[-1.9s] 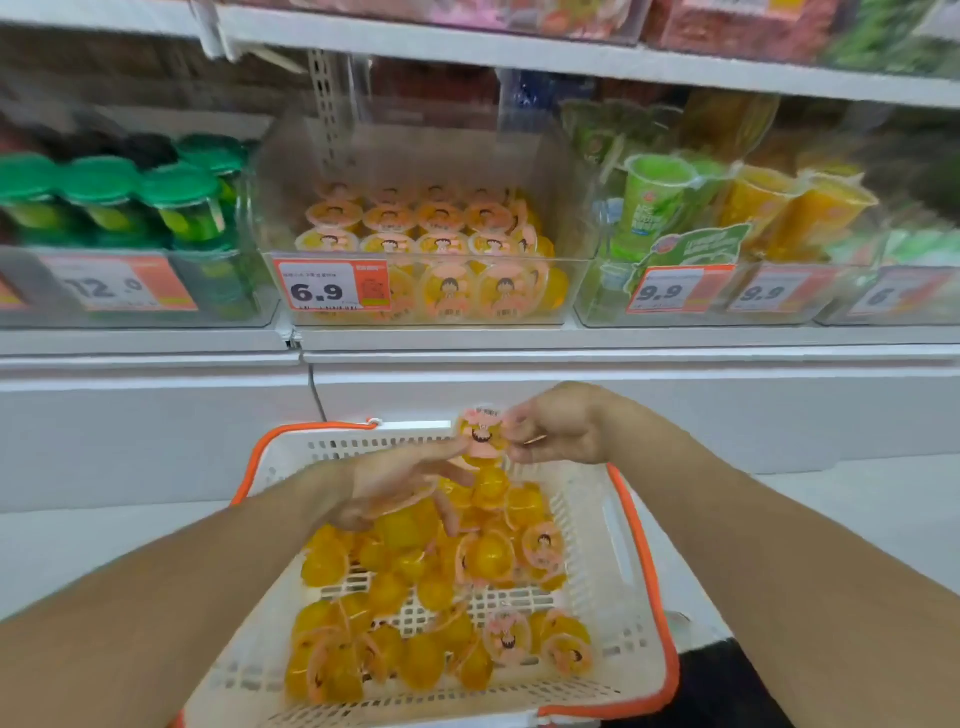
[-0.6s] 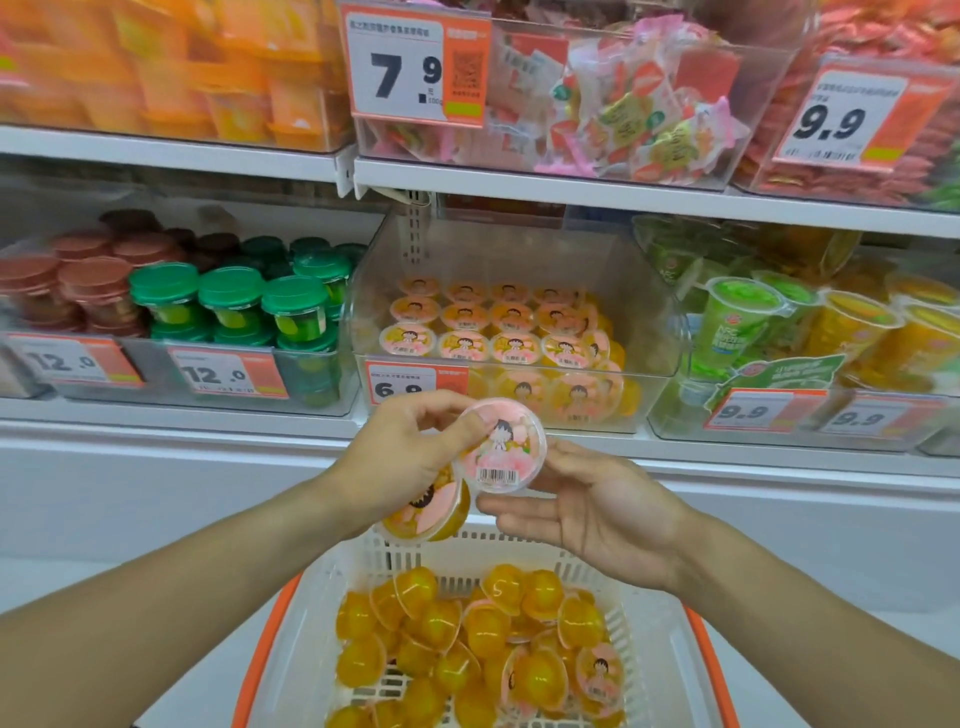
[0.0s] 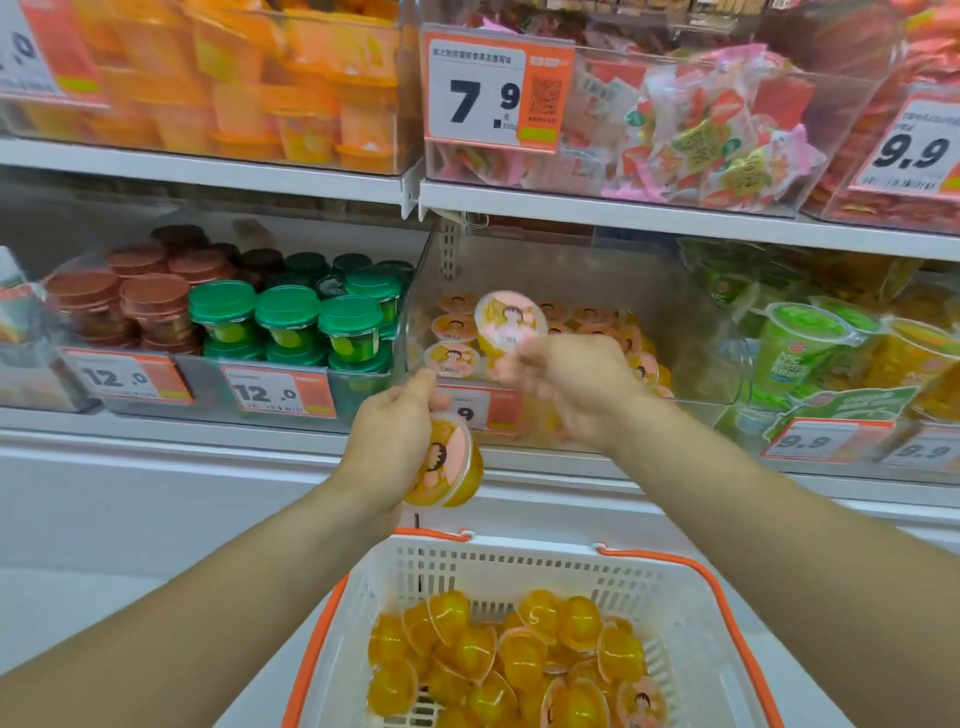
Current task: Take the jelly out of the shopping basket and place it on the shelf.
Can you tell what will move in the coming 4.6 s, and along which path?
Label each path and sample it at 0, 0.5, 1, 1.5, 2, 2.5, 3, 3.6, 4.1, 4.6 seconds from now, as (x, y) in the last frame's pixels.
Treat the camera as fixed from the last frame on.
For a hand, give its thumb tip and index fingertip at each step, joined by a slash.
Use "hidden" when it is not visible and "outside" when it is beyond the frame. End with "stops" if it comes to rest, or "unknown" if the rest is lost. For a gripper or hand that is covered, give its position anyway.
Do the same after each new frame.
orange jelly cup with pink lid: (510, 326) (459, 286) (461, 278) stops
orange jelly cup with pink lid: (446, 462) (458, 432) (470, 394) (477, 351) (455, 305) stops
orange jelly cup with pink lid: hidden hidden hidden hidden hidden (519, 656) (519, 656) (522, 653) (511, 657) (560, 500)
orange jelly cup with pink lid: hidden hidden hidden hidden hidden (447, 613) (447, 613) (453, 620) (441, 619) (473, 573)
left hand: (426, 368)/(454, 400) (431, 378)/(449, 392) (433, 362)/(455, 382) (439, 344)/(447, 353) (440, 384)/(451, 394) (450, 393)/(455, 417) (475, 708)/(466, 685) (460, 628)/(457, 584) (459, 601)/(441, 594) (526, 488)/(547, 579)
right hand: (516, 355)/(512, 360) (468, 295)/(456, 286) (496, 291)/(493, 314) (488, 369)/(495, 365) (460, 321)/(459, 320) (500, 293)/(496, 302) (543, 657)/(543, 661) (510, 651)/(547, 690) (505, 658)/(516, 656) (575, 565)/(544, 489)

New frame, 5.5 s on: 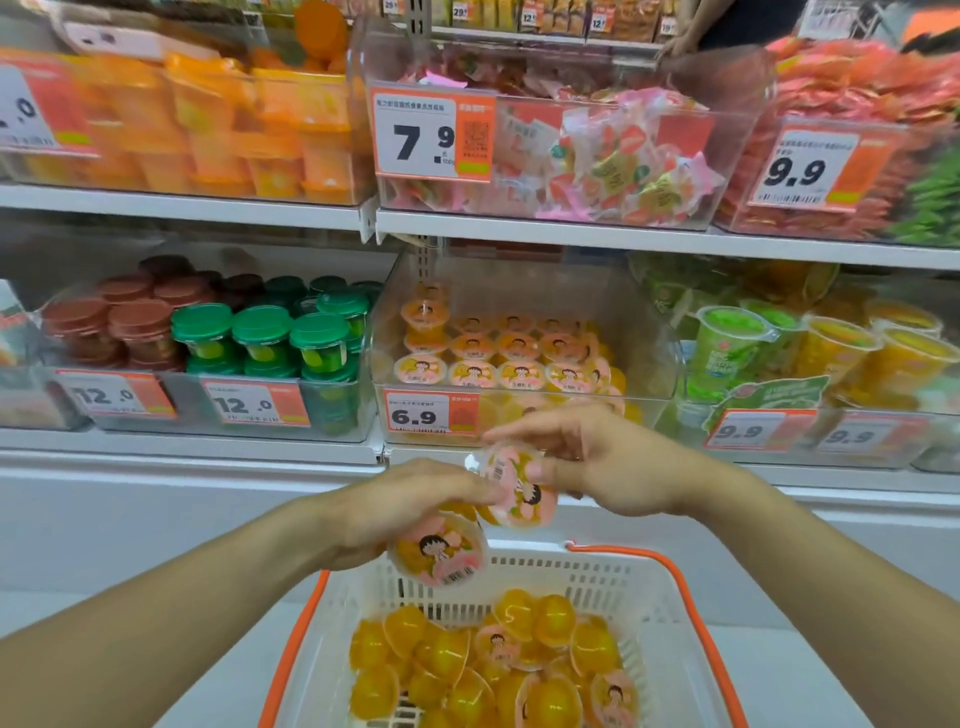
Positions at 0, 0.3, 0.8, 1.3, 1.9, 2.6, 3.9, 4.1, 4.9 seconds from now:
orange jelly cup with pink lid: (518, 483) (473, 416) (438, 336) (418, 351) stops
orange jelly cup with pink lid: (438, 546) (456, 500) (441, 458) (439, 433) (459, 429) (486, 303) (475, 304) stops
orange jelly cup with pink lid: hidden hidden hidden hidden hidden hidden hidden (458, 649) (439, 654)
left hand: (504, 492)/(516, 507) (491, 436)/(498, 442) (434, 391)/(474, 426) (431, 374)/(459, 406) (448, 357)/(492, 396) (434, 398)/(444, 408) (453, 622)/(450, 604) (462, 680)/(454, 624) (444, 610)/(465, 633)
right hand: (525, 469)/(488, 441) (492, 421)/(505, 433) (463, 338)/(459, 337) (439, 347)/(439, 350) (475, 418)/(478, 409) (515, 318)/(503, 315) (525, 595)/(516, 593) (553, 703)/(546, 673) (576, 632)/(582, 606)

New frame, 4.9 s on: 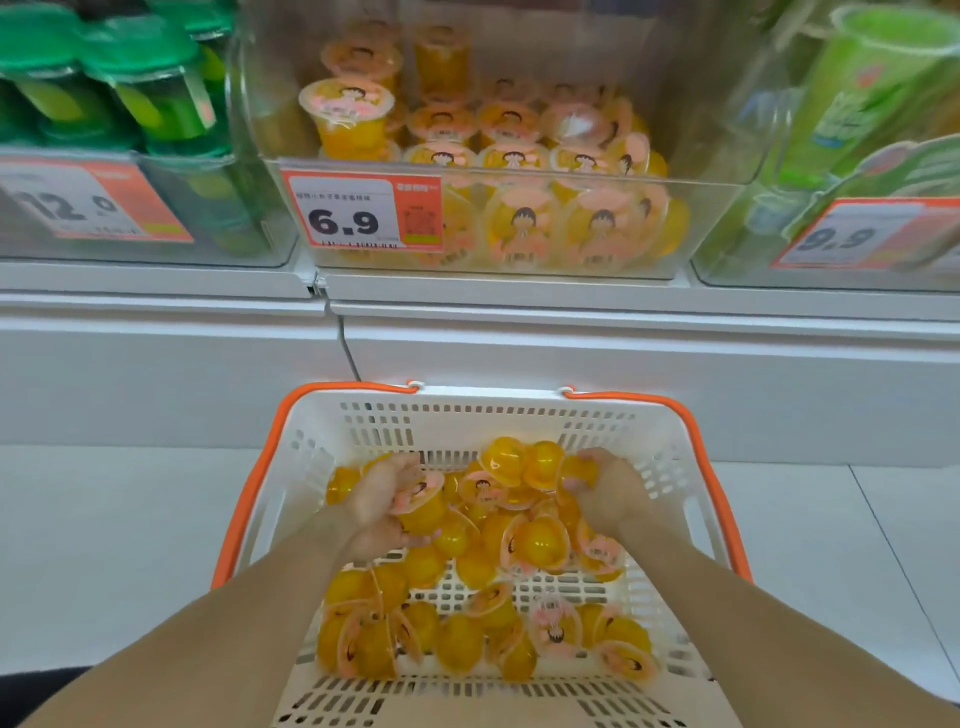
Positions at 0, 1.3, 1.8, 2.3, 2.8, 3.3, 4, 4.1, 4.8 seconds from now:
orange jelly cup with pink lid: (579, 471) (501, 208) (455, 102) (444, 87) (435, 69) stops
orange jelly cup with pink lid: (418, 503) (464, 361) (428, 290) (443, 250) (414, 195) (460, 91) (442, 136) (439, 132) (437, 128)
left hand: (423, 461)/(447, 481) (491, 214)/(478, 308) (404, 198)/(442, 236) (422, 189)/(403, 200) (400, 81)/(362, 143) (373, 183)/(384, 206) (386, 188)/(387, 203) (388, 191)/(388, 206) (446, 401)/(419, 409)
right hand: (569, 478)/(577, 453) (534, 239)/(551, 255) (497, 110)/(493, 124) (489, 67)/(486, 106) (412, 195)/(453, 201) (481, 61)/(479, 57) (461, 121)/(465, 141) (459, 116)/(463, 139) (484, 317)/(481, 331)

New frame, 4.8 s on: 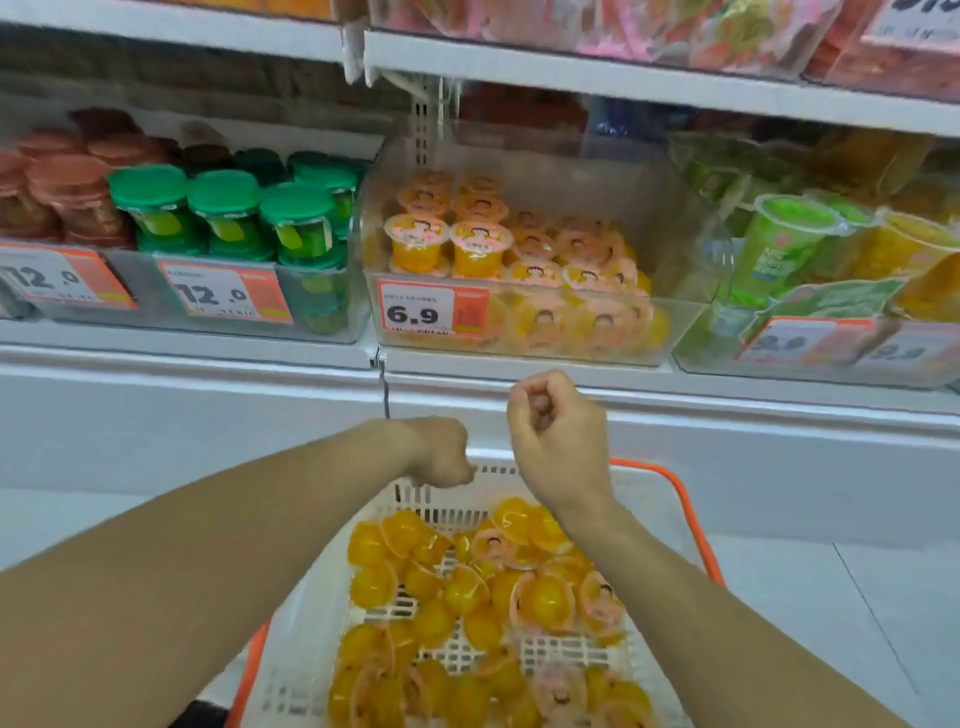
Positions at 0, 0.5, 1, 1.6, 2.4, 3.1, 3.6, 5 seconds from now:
orange jelly cup with pink lid: (549, 527) (542, 523) (545, 518) (528, 534) (568, 365) (542, 303) (548, 200) (534, 191)
orange jelly cup with pink lid: (513, 519) (513, 519) (517, 513) (494, 519) (471, 453) (500, 404) (486, 404) (552, 361)
left hand: (476, 461)/(451, 467) (438, 545)/(431, 501) (523, 526)/(516, 497) (503, 532)/(486, 502) (517, 391)/(530, 423) (545, 325)/(536, 343) (490, 341)/(500, 360) (574, 372)/(565, 387)
right hand: (517, 392)/(514, 403) (536, 528)/(543, 506) (533, 507)/(539, 510) (512, 543)/(514, 526) (542, 340)/(519, 364) (553, 329)/(564, 312) (548, 220)/(546, 216) (593, 344)/(589, 324)

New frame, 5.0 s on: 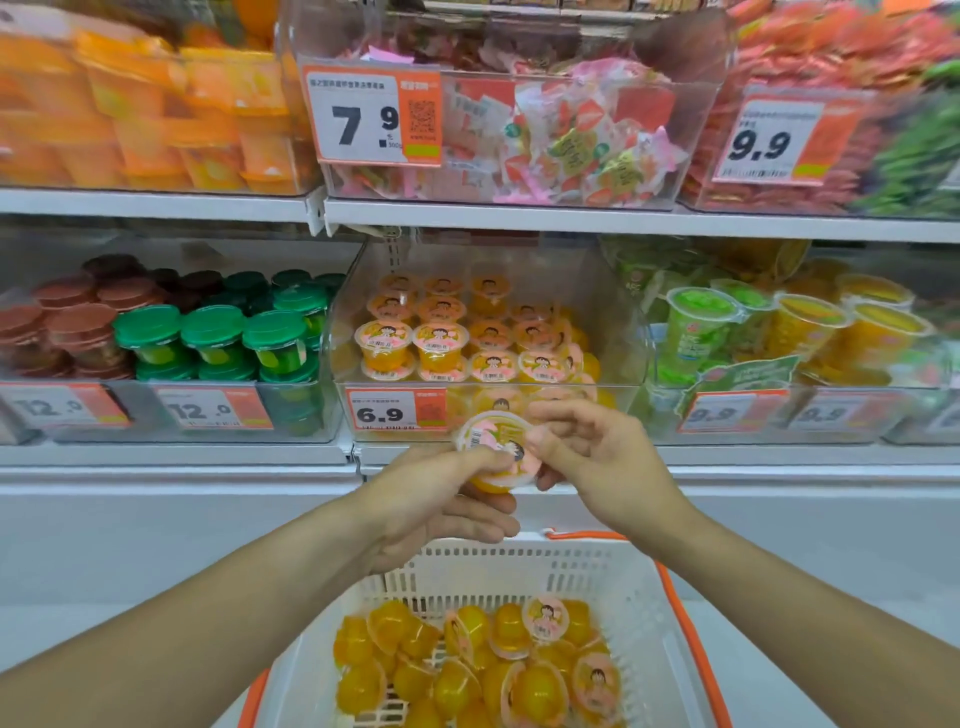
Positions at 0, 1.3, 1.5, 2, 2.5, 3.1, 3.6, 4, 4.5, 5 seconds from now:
orange jelly cup with pink lid: (497, 452) (494, 323) (494, 318) stops
orange jelly cup with pink lid: (537, 692) (537, 692) (537, 692) (537, 692) (537, 692) (523, 690) (533, 668) (523, 530) (541, 447) (525, 345)
orange jelly cup with pink lid: hidden hidden hidden hidden hidden outside (373, 680) (444, 562) (493, 523) (503, 455)
left hand: (513, 463)/(511, 474) (477, 420)/(493, 426) (486, 430)/(499, 437) (475, 449)/(490, 460) (412, 608)/(412, 619) outside (376, 672)/(375, 688) (435, 532)/(447, 540) (533, 457)/(536, 486) (515, 374)/(523, 399)
right hand: (528, 435)/(527, 416) (497, 329)/(503, 318) (505, 323)/(505, 315) (520, 320)/(519, 317) (468, 553)/(462, 542) (515, 709)/(528, 648) (508, 686)/(544, 685) (540, 496)/(521, 532) (556, 415)/(525, 475) (537, 370)/(524, 371)

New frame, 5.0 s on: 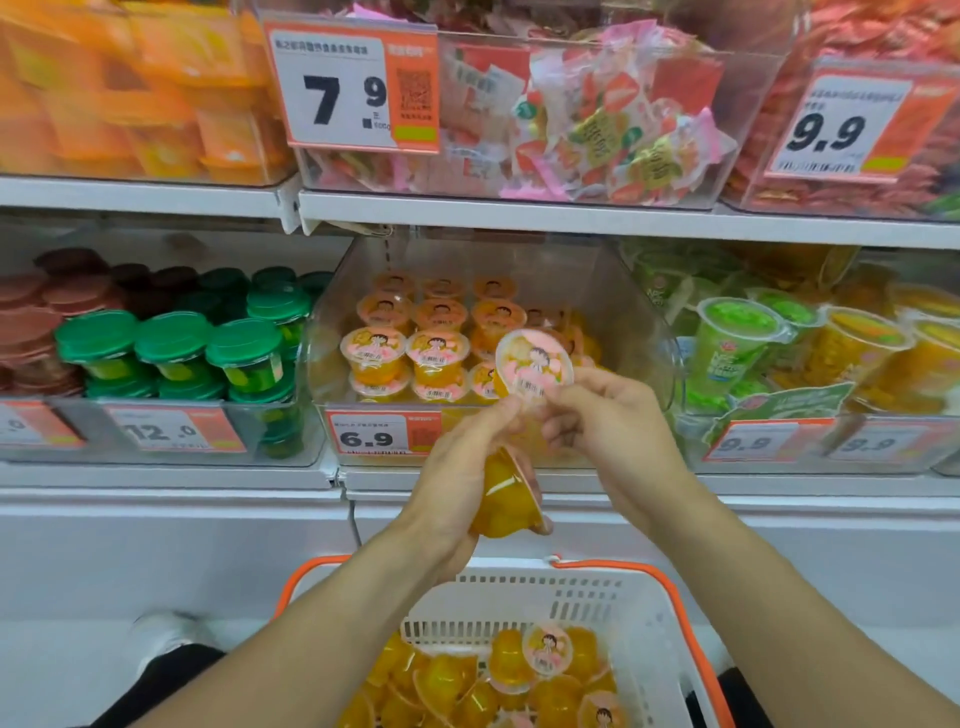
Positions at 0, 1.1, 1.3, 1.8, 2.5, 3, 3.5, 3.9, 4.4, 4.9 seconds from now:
orange jelly cup with pink lid: (534, 366) (498, 356) stops
orange jelly cup with pink lid: (507, 494) (449, 431) (447, 424) (503, 403) (560, 299) (544, 297) stops
orange jelly cup with pink lid: (447, 680) (447, 680) (447, 680) (447, 680) (447, 680) (447, 680) (447, 680) (447, 680) (431, 669) (436, 632)
orange jelly cup with pink lid: (547, 648) (547, 648) (547, 648) (547, 648) (547, 648) (547, 648) (547, 648) (547, 648) (545, 649) (529, 622)
left hand: (523, 402)/(531, 426) (439, 390)/(474, 381) (431, 390)/(456, 371) (464, 359)/(507, 389) (479, 407)/(503, 403) (503, 424)/(529, 421) (458, 608)/(451, 633) outside/(420, 706) (446, 665)/(421, 656) (451, 579)/(473, 616)
right hand: (548, 394)/(533, 396) (484, 324)/(500, 365) (461, 414)/(462, 427) (516, 420)/(512, 445) (580, 328)/(580, 311) (543, 311)/(539, 304) (504, 506)/(500, 501) outside (524, 681)/(542, 624) (510, 658)/(524, 609)

